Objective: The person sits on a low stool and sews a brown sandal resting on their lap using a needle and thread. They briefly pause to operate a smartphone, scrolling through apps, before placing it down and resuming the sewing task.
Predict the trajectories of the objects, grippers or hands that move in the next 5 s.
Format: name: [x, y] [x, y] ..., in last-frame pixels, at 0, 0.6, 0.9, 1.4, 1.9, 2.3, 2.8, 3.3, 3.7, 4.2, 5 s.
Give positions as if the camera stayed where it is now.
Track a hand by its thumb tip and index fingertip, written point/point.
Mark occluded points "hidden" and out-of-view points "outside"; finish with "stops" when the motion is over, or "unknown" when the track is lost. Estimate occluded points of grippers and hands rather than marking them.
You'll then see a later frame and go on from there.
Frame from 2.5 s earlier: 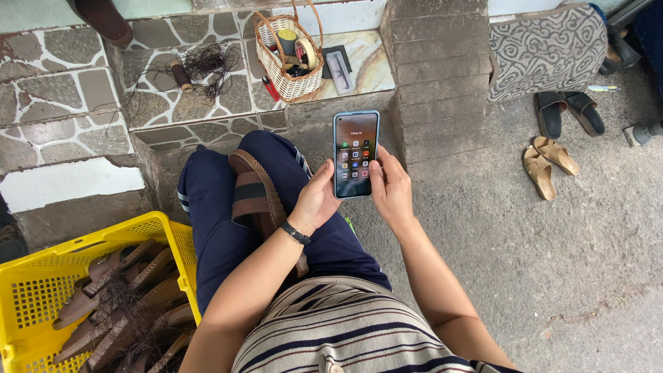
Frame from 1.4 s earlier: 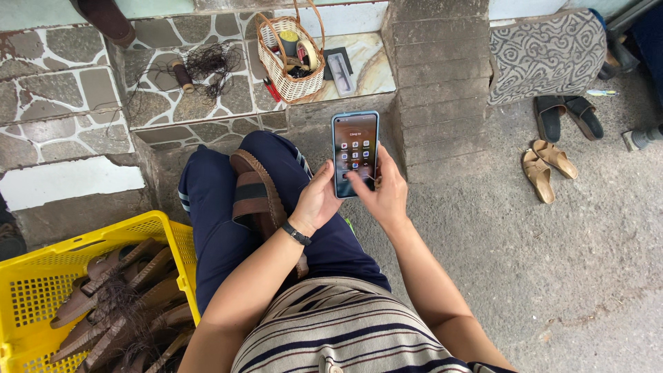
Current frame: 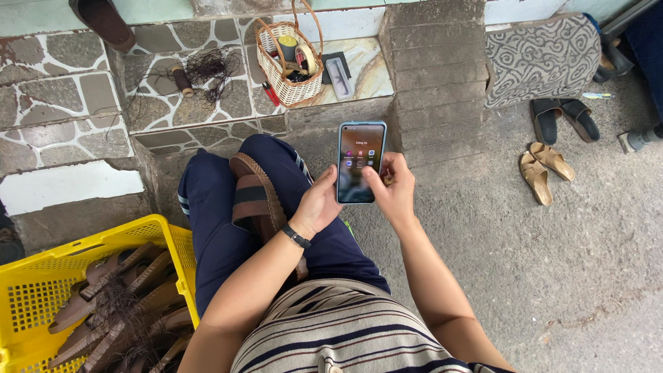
wooden-handled sewing awl needle: [386, 177] [385, 202] stops
right hand: [364, 173]/[379, 167] [382, 175]/[375, 166] stops

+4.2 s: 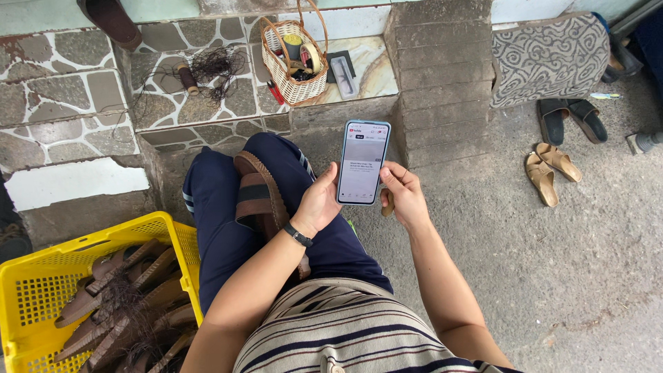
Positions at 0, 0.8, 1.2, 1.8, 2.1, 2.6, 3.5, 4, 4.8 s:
right hand: [382, 173]/[375, 166] [384, 171]/[375, 166] [388, 171]/[378, 166] [393, 169]/[383, 162] [394, 167]/[385, 160] [396, 162]/[385, 170] [389, 161]/[385, 170] [395, 162]/[384, 159] [386, 161]/[385, 164]

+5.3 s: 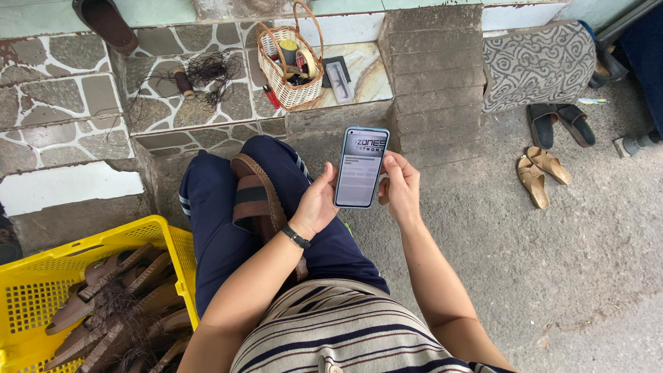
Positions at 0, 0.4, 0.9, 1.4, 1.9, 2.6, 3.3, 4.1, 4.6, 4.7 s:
wooden-handled sewing awl needle: [384, 194] [384, 194] [385, 194] [381, 198] hidden hidden hidden [360, 238] [359, 233] [360, 231]
right hand: [390, 161]/[380, 154] [392, 161]/[380, 156] [391, 162]/[381, 153] [383, 170]/[374, 161] [372, 194]/[369, 178] [371, 190]/[370, 180] [383, 171]/[390, 149] [356, 237]/[354, 207] stops

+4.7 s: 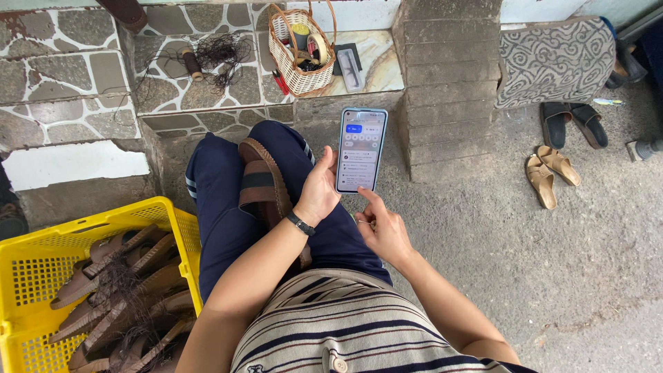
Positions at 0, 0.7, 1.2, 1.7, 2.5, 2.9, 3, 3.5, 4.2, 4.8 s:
wooden-handled sewing awl needle: [367, 222] [376, 216] [375, 216] [381, 213] [401, 194] [395, 195] [397, 195] [405, 182] [394, 151] [393, 172]
right hand: [360, 223]/[361, 195] [364, 216]/[362, 195] [362, 216]/[359, 194] [368, 214]/[367, 198] [387, 188]/[384, 176] [383, 190]/[375, 173] [386, 188]/[380, 174] [394, 175]/[393, 160] [379, 144]/[383, 144] [387, 145]/[380, 145]

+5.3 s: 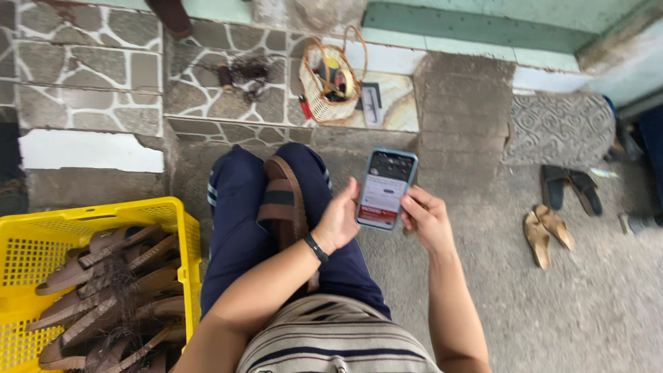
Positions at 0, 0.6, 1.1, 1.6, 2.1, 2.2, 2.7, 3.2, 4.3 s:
smartphone in light blue case: [385, 190] [391, 126] [362, 81] [340, 84] stops
wooden-handled sewing awl needle: [408, 227] [411, 121] [365, 67] [343, 67] [341, 66] [341, 66] [355, 132] [370, 211] hidden
left hand: [357, 181]/[380, 187] [312, 157]/[307, 131] [294, 143]/[300, 132] [294, 141]/[301, 133] [292, 142]/[300, 136] [292, 143]/[300, 137] [285, 141]/[291, 131] [304, 219]/[294, 180] [300, 236]/[288, 169]
right hand: [404, 202]/[398, 197] [401, 132]/[403, 128] [366, 78]/[368, 80] [341, 78]/[347, 79] [342, 75]/[347, 78] [341, 75]/[346, 77] [365, 117]/[366, 115] [366, 212]/[365, 202] [320, 205]/[303, 201]

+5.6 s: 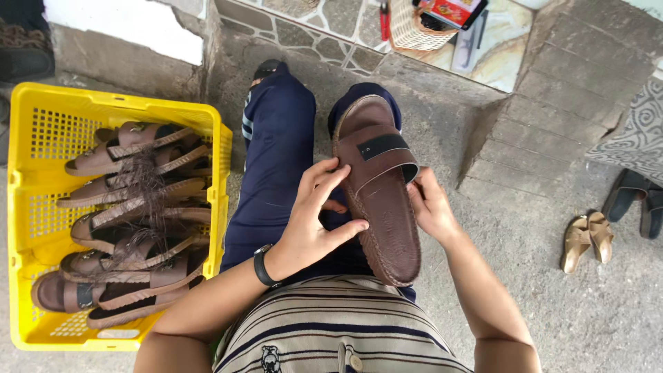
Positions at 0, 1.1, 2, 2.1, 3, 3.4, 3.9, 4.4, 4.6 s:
brown sandal with black-striped strap: [379, 189] [345, 185] [345, 181] stops
wooden-handled sewing awl needle: hidden [371, 182] [417, 196] [409, 194] [391, 191] [383, 189] [365, 176] [364, 182] [370, 181]
left hand: [364, 230]/[347, 171] [351, 203]/[352, 217] [332, 221]/[339, 210] [331, 219]/[339, 209] [186, 189]/[185, 162] [330, 208]/[335, 222] [342, 218]/[344, 138] [366, 212]/[357, 133] [326, 208]/[318, 204]
right hand: [409, 189]/[407, 180] [377, 189]/[369, 178] [401, 198]/[395, 185] [395, 199]/[392, 180] [579, 203]/[570, 177] [381, 178]/[369, 167] [388, 186]/[368, 176] [373, 189]/[365, 182] [372, 190]/[370, 176]

